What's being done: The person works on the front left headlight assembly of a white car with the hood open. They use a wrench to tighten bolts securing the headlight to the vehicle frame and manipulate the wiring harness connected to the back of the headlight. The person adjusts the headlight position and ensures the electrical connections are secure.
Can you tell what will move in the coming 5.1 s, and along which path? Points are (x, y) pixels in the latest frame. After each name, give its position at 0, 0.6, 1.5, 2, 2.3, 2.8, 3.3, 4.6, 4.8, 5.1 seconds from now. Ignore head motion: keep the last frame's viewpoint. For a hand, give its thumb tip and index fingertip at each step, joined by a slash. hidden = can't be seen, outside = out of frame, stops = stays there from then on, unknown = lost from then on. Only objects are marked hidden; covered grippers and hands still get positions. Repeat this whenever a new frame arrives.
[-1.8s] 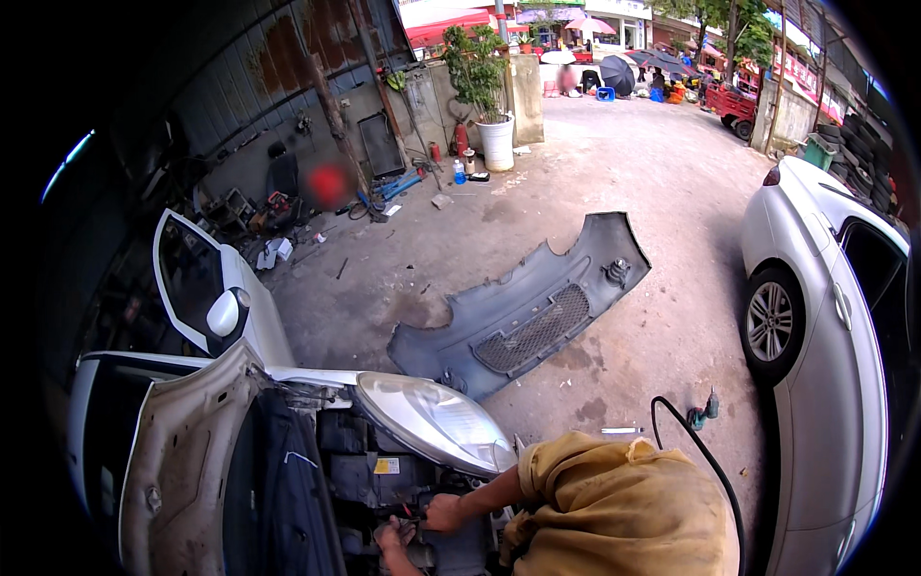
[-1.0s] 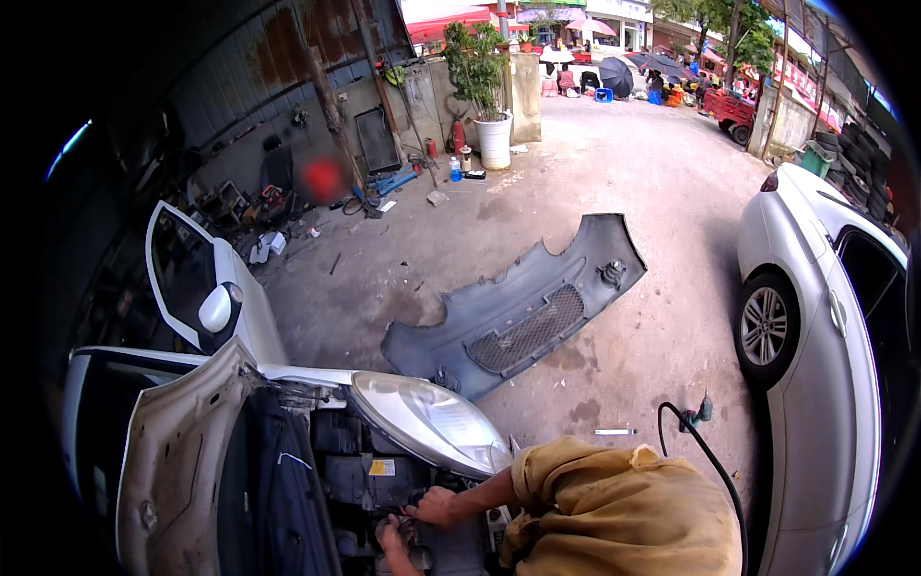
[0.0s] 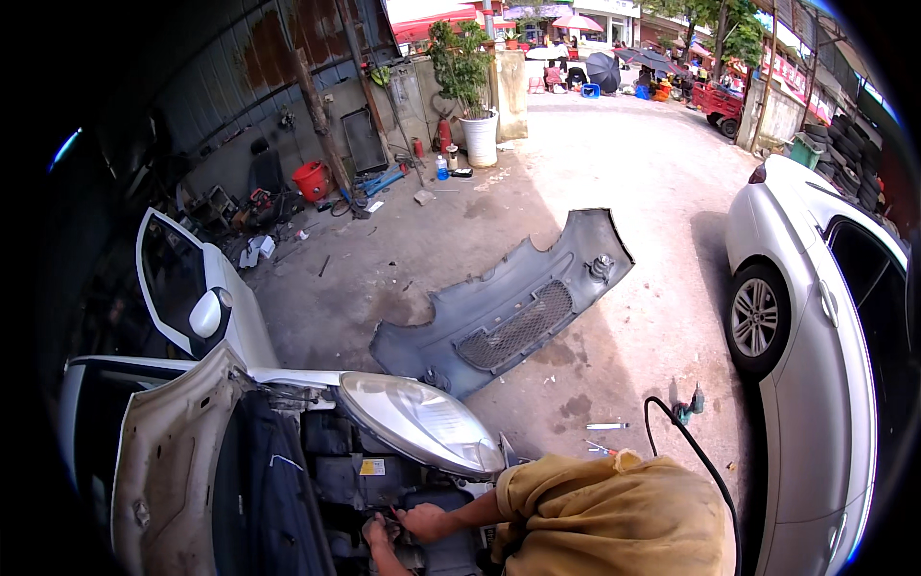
right hand: (420, 533)/(405, 517) (423, 529)/(411, 521) (425, 552)/(414, 549) (410, 554)/(402, 546) (404, 531)/(396, 522) (419, 526)/(410, 522) (417, 524)/(403, 517) (408, 521)/(409, 509) stops

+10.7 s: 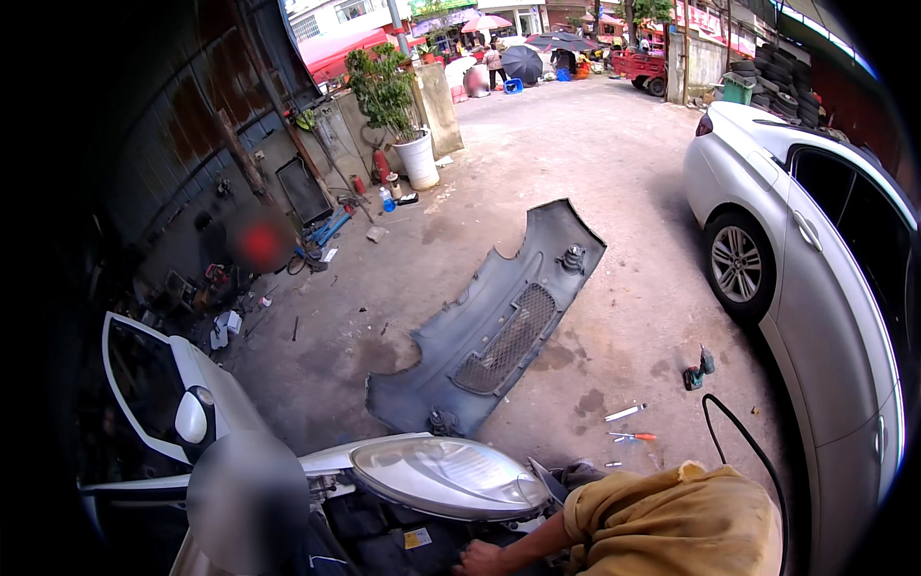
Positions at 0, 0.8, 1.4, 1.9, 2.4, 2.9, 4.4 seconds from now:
left hand: (432, 534)/(440, 532) (431, 538)/(438, 536) (434, 543)/(440, 541) outside outside outside unknown
right hand: outside/(470, 573) outside/(479, 570) outside/(475, 573) (472, 564)/(496, 554) outside/(576, 568) outside outside

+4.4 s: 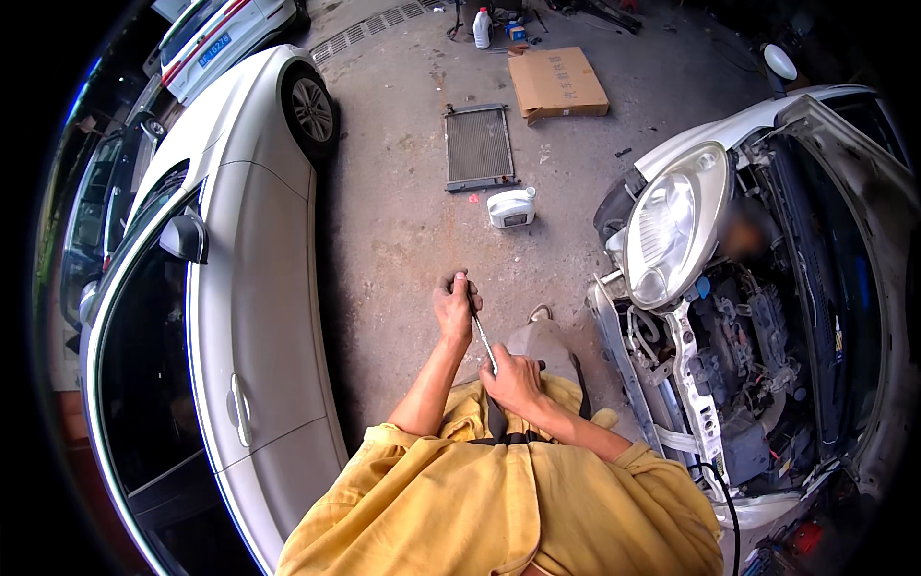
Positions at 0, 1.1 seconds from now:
metal ratchet wrench with extension bar: (484, 340) (484, 110)
left hand: (462, 273)/(465, 272) (478, 81)/(485, 85)
right hand: (487, 362)/(497, 358) (483, 113)/(483, 121)

